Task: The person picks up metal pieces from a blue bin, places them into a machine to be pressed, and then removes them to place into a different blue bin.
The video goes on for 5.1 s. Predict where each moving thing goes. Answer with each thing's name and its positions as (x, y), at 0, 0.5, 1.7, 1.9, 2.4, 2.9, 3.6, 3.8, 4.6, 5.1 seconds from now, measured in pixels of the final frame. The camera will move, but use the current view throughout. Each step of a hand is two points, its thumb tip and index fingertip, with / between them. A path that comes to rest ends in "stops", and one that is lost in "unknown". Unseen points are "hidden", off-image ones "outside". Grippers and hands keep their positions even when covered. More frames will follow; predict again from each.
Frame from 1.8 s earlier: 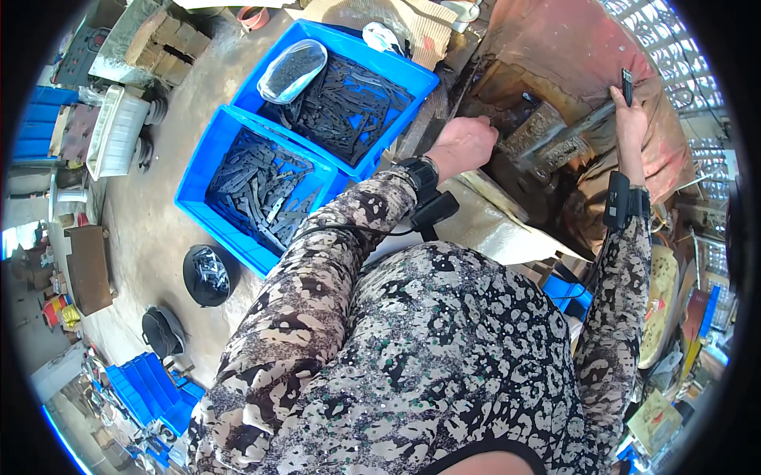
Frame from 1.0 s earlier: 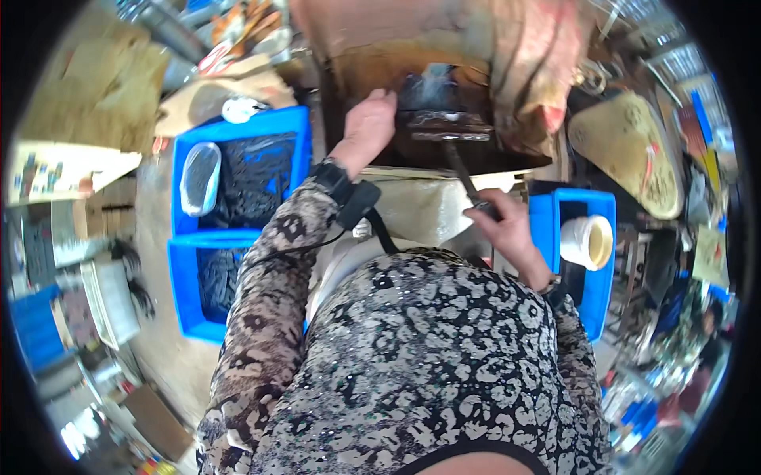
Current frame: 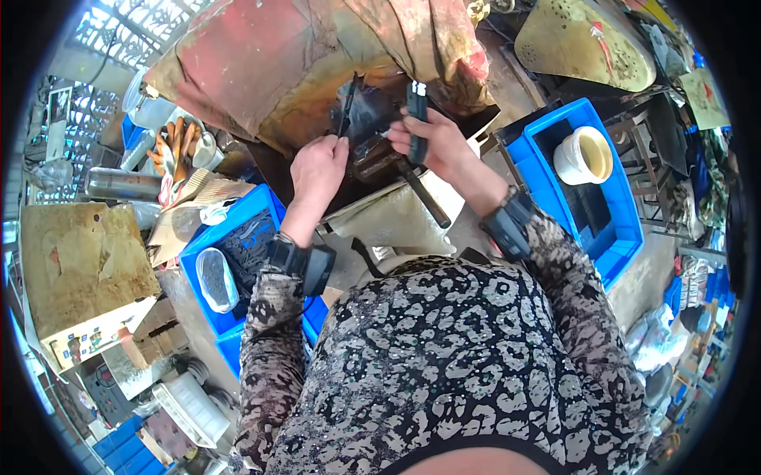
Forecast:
hinged metal clamp with lever handle: (402, 167) (402, 167) (402, 167) (403, 158) (355, 133) (304, 90) (257, 107) stops
bunch of dark metal strips with bright tips: (417, 122) (411, 115) (497, 170) (508, 178) (549, 211) (554, 227) (551, 202) (545, 186) (557, 261) (578, 159)
single dark metal strip: (346, 112) (360, 129) hidden hidden hidden hidden hidden hidden hidden hidden
left hand: (343, 146)/(335, 155) (366, 152)/(369, 142) (346, 158)/(355, 138) (398, 204)/(412, 186) (361, 128)/(359, 118) (265, 39)/(260, 42) (532, 173)/(535, 175) (551, 175)/(556, 182) (466, 130)/(471, 126) (387, 100)/(386, 87)
right hand: (407, 121)/(402, 115) (405, 107)/(401, 103) (490, 171)/(488, 172) (499, 178)/(498, 181) (545, 203)/(541, 207) (554, 219)/(550, 216) (549, 205)/(540, 199) (538, 186)/(529, 184) (558, 264)/(557, 266) (583, 168)/(582, 172)

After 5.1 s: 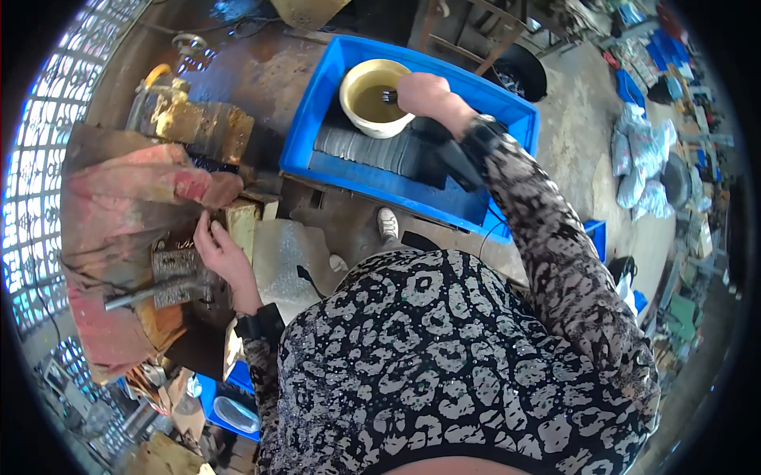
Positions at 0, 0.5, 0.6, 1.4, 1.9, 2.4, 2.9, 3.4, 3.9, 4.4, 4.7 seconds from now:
hinged metal clamp with lever handle: (167, 286) (167, 286) (167, 286) (167, 286) (167, 286) (167, 286) (167, 286) (167, 286) (177, 284) (178, 258) (179, 258)
bunch of dark metal strips with bright tips: (396, 96) (432, 81) (473, 96) (490, 134) (491, 137) (486, 140) hidden hidden hidden hidden hidden
left hand: (215, 223)/(207, 213) (226, 217)/(220, 208) (225, 215)/(219, 207) (204, 227)/(194, 219) (206, 224)/(196, 216) (206, 222)/(196, 214) (195, 276)/(181, 269) (206, 434)/(198, 433) (294, 464)/(294, 462) (295, 451)/(285, 451) (293, 459)/(280, 457)
right hand: (406, 100)/(411, 101) (441, 93)/(447, 94) (470, 107)/(474, 111) (481, 139)/(488, 147) (483, 143)/(490, 149) (475, 150)/(487, 148) (495, 140)/(503, 143) (136, 220)/(142, 201) (97, 301)/(96, 270) (92, 270)/(91, 237) unknown

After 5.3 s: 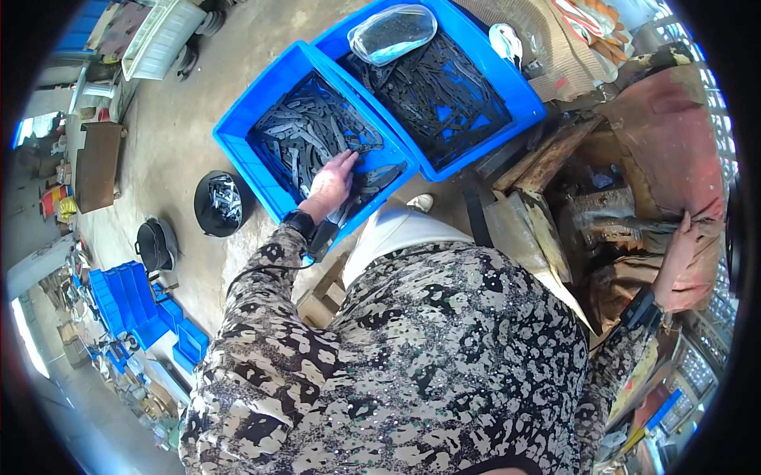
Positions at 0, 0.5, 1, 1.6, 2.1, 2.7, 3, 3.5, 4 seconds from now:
small stack of dark metal blanks: hidden hidden hidden hidden (330, 177) (322, 144) (428, 110) (475, 126) (469, 144)
left hand: (345, 175)/(354, 154) (334, 150)/(350, 143) (330, 144)/(337, 137) (338, 134)/(332, 132) (329, 179)/(332, 172) (333, 147)/(329, 141) (421, 118)/(424, 117) (483, 137)/(482, 134) (481, 131)/(482, 129)

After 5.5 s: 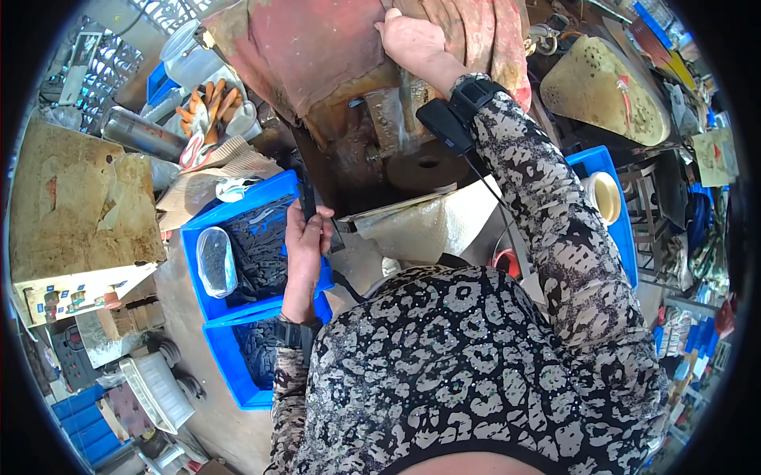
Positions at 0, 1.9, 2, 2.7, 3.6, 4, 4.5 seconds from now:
hinged metal clamp with lever handle: (408, 107) (463, 159) (463, 160) (463, 170) stops
single dark metal strip: hidden hidden hidden (425, 125) (511, 178) stops
small stack of dark metal blanks: (308, 205) (376, 123) (377, 124) (409, 126) (391, 132) (392, 140) (400, 140)
left hand: (314, 209)/(315, 200) (375, 147)/(376, 144) (376, 147)/(376, 146) (412, 150)/(413, 144) (375, 149)/(395, 128) (384, 149)/(407, 136) (389, 149)/(419, 136)
right hand: (375, 26)/(396, 26) (468, 215)/(473, 197) (468, 219)/(472, 201) (441, 124)/(438, 136) (502, 175)/(495, 181) (503, 177)/(497, 184) (509, 181)/(502, 189)

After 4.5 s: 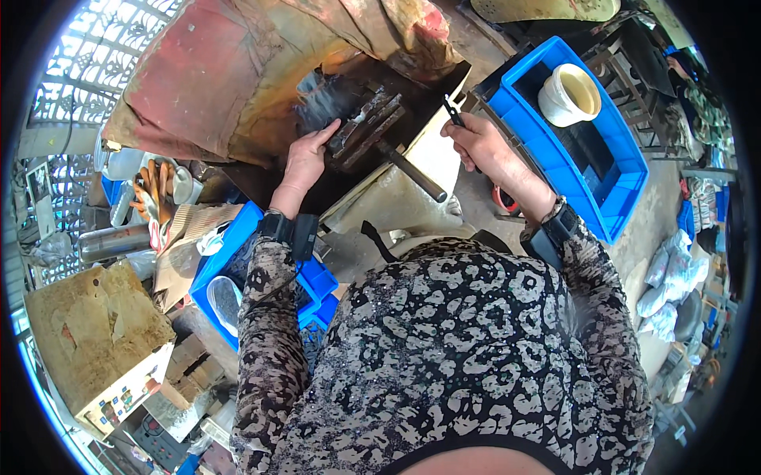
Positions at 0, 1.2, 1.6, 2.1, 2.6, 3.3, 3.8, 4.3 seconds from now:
hinged metal clamp with lever handle: (383, 146) (383, 146) (384, 147) (333, 107) (327, 85) stops
single dark metal strip: (457, 120) (375, 106) (451, 201) (354, 72) (264, 20) (383, 62) (392, 80) (398, 89)
small stack of dark metal blanks: (326, 134) (337, 138) (279, 147) (275, 154) (281, 150) hidden hidden hidden
left hand: (321, 147)/(342, 122) (327, 152)/(340, 128) (290, 174)/(289, 140) (294, 182)/(281, 141) (298, 173)/(292, 143) (292, 179)/(283, 139) (294, 172)/(297, 157) (294, 167)/(301, 159)
right hand: (450, 129)/(447, 139) (380, 111)/(374, 110) (448, 215)/(427, 182) (343, 88)/(341, 71) (262, 29)/(273, 20) (374, 69)/(379, 52) (389, 88)/(392, 78) (395, 98)/(399, 88)

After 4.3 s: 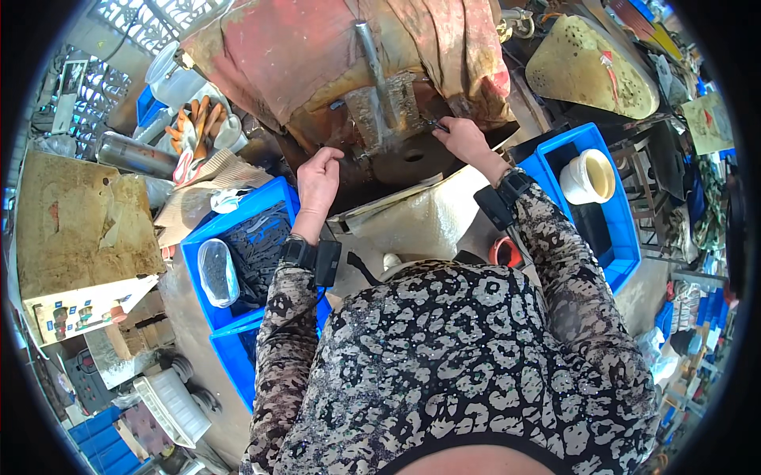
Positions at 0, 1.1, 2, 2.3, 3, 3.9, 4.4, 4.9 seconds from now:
single dark metal strip: (440, 126) (374, 21) (357, 27) (358, 26) hidden (359, 25) stops
left hand: (329, 160)/(338, 156) (346, 189)/(348, 149) (332, 176)/(330, 148) (336, 180)/(318, 142) (334, 176)/(336, 153) (338, 183)/(350, 168) (338, 179)/(349, 168) unknown
right hand: (436, 133)/(441, 126) (364, 29)/(374, 17) (350, 36)/(359, 24) (352, 35)/(359, 23) unknown

